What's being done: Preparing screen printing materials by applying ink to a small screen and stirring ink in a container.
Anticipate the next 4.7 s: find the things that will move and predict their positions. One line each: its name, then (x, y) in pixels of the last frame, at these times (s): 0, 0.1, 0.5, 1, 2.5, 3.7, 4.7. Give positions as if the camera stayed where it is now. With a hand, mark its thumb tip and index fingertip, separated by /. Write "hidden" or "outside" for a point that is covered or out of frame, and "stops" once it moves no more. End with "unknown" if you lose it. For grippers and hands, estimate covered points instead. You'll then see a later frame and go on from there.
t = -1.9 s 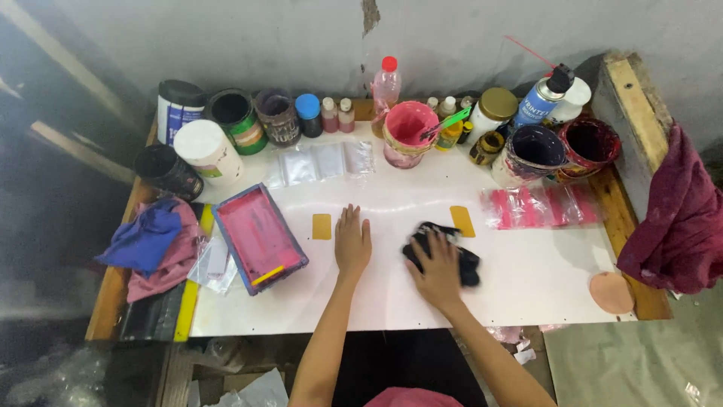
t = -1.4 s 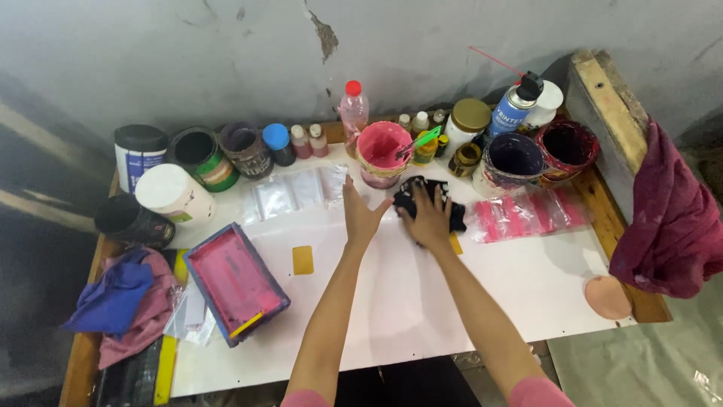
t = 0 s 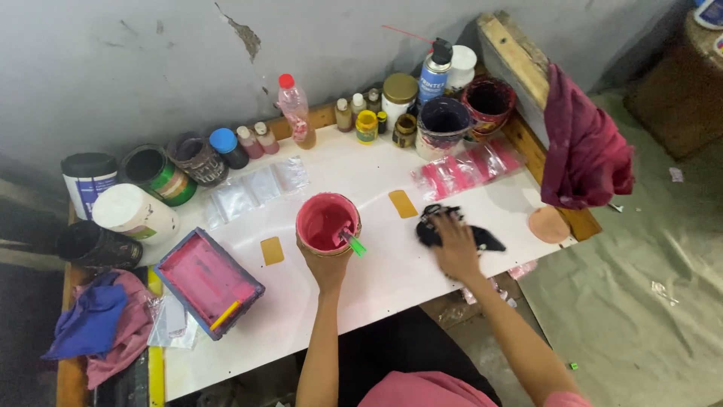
black floral cloth: (455, 231) (467, 228) (468, 243) stops
pink ink tub: (328, 226) (328, 230) (337, 236) (350, 243) (359, 248) (356, 244) (351, 244)
green-handled spatula: (350, 241) (353, 247) (367, 261) (371, 269) (383, 257) (403, 266) (376, 268)
left hand: (361, 231)/(302, 218) (360, 232)/(305, 220) (361, 244)/(309, 230) (365, 261)/(315, 233) (372, 262)/(332, 235) (362, 253)/(334, 236) (367, 261)/(320, 235)
right hand: (430, 248)/(428, 217) (443, 239)/(446, 210) (371, 295)/(377, 252) (374, 277)/(366, 267) (397, 258)/(393, 260) (401, 267)/(391, 259) (376, 269)/(366, 263)

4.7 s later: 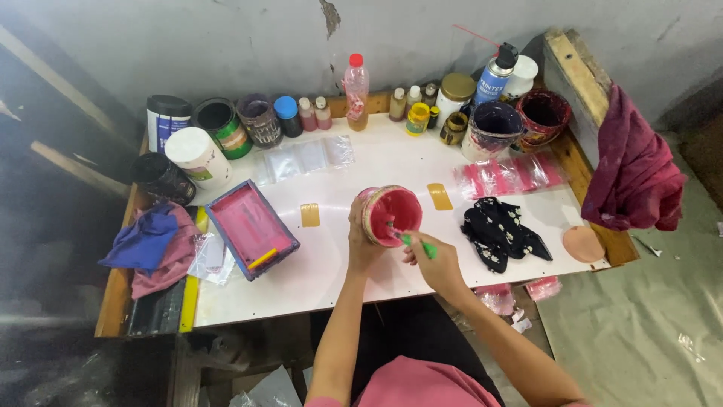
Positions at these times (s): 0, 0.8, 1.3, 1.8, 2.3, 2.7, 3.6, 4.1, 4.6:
pink ink tub: (390, 216) (396, 219) (399, 231) (403, 231) (401, 228) (397, 219) (395, 221) (397, 222) (385, 219)
green-handled spatula: (411, 240) (421, 203) (406, 215) (410, 229) (412, 241) (406, 239) (413, 235) (418, 238) (407, 244)
left hand: (403, 233)/(365, 200) (409, 244)/(374, 200) (410, 265)/(378, 209) (416, 262)/(381, 205) (413, 257)/(376, 205) (407, 245)/(369, 196) (408, 247)/(372, 198) (407, 242)/(373, 202) (397, 250)/(358, 201)
right hand: (412, 240)/(402, 234) (420, 199)/(416, 201) (406, 220)/(397, 220) (414, 231)/(401, 224) (415, 244)/(401, 239) (417, 249)/(402, 240) (423, 246)/(415, 237) (423, 239)/(414, 233) (419, 245)/(408, 239)

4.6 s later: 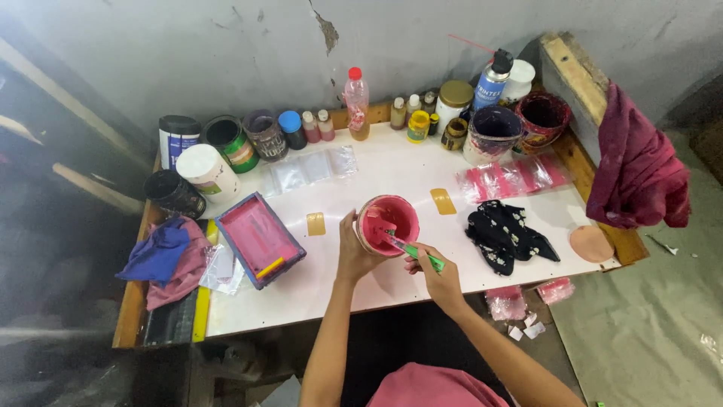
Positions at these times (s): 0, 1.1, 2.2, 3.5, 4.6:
green-handled spatula: (410, 249) (400, 263) (408, 238) (408, 246) (420, 254)
left hand: (401, 256)/(360, 209) (402, 236)/(365, 205) (408, 246)/(366, 199) (412, 237)/(366, 205) (396, 253)/(368, 214)
right hand: (421, 250)/(411, 244) (405, 266)/(404, 262) (421, 253)/(407, 244) (420, 247)/(410, 242) (419, 259)/(411, 250)

